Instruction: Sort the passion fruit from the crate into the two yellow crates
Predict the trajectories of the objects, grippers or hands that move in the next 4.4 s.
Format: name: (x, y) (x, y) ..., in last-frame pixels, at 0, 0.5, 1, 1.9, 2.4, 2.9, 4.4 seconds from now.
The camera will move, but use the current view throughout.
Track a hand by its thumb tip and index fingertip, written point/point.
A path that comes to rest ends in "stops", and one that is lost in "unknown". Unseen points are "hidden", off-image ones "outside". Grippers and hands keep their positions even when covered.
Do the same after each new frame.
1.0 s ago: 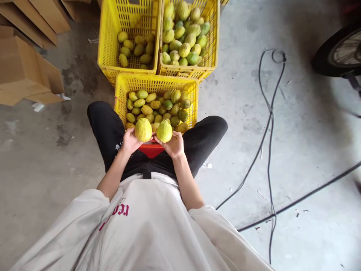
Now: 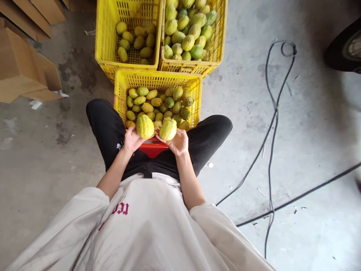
left hand: (136, 124)/(145, 116) (141, 124)/(144, 115) (138, 124)/(144, 118) (142, 124)/(145, 118) (141, 123)/(145, 118) (142, 124)/(147, 118) (146, 127)/(148, 119)
right hand: (173, 126)/(166, 120) (163, 130)/(164, 126) (169, 129)/(166, 120) (168, 129)/(164, 124) (163, 131)/(162, 126) (165, 130)/(162, 125) (165, 128)/(165, 123)

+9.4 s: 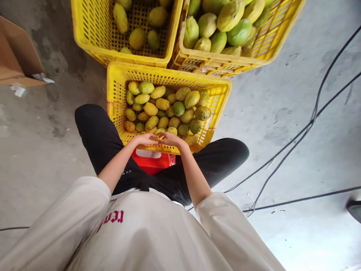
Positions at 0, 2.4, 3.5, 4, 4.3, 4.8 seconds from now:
yellow passion fruit: (151, 109) hidden (137, 146) (140, 149) stops
smaller yellow passion fruit: hidden (178, 143) (165, 144) (161, 151) (163, 151) (161, 146)
right hand: (161, 142)/(156, 136) (184, 137)/(176, 134) (171, 143)/(167, 136) (158, 147)/(158, 140) (168, 153)/(160, 139) (157, 146)/(158, 137)

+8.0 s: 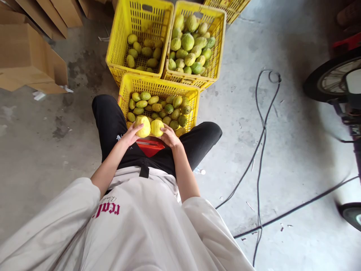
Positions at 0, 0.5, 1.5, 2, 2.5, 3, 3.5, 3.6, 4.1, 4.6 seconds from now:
left hand: (145, 124)/(143, 119) (143, 125)/(146, 120) (143, 125)/(146, 119) (148, 127)/(146, 124) (146, 125)/(147, 123) (144, 121)/(144, 119) (145, 124)/(143, 121) (147, 124)/(143, 122) (149, 130)/(144, 123) (145, 124)/(147, 123)
right hand: (158, 128)/(158, 123) (160, 128)/(160, 121) (157, 131)/(158, 122) (161, 130)/(156, 123) (159, 130)/(160, 119) (159, 130)/(155, 120) (155, 136)/(157, 118) (155, 135)/(157, 120) (157, 133)/(155, 124) (162, 126)/(160, 123)

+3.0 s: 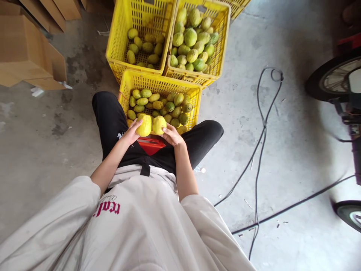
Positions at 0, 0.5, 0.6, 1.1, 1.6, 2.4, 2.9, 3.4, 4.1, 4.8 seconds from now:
left hand: (145, 119)/(145, 117) (146, 121)/(143, 119) (147, 122)/(144, 119) (149, 128)/(144, 121) (145, 121)/(148, 120) (145, 122)/(148, 121) (147, 122)/(147, 120) (145, 122)/(144, 121) stops

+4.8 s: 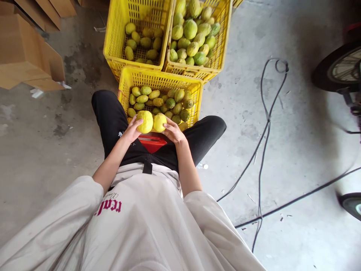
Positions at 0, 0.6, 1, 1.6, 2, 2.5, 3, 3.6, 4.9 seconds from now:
left hand: (145, 118)/(142, 115) (148, 121)/(146, 118) (145, 119)/(145, 117) (154, 126)/(148, 120) (143, 123)/(144, 118) (149, 124)/(144, 119) (143, 122)/(145, 117) (148, 120)/(145, 118) (147, 123)/(146, 119)

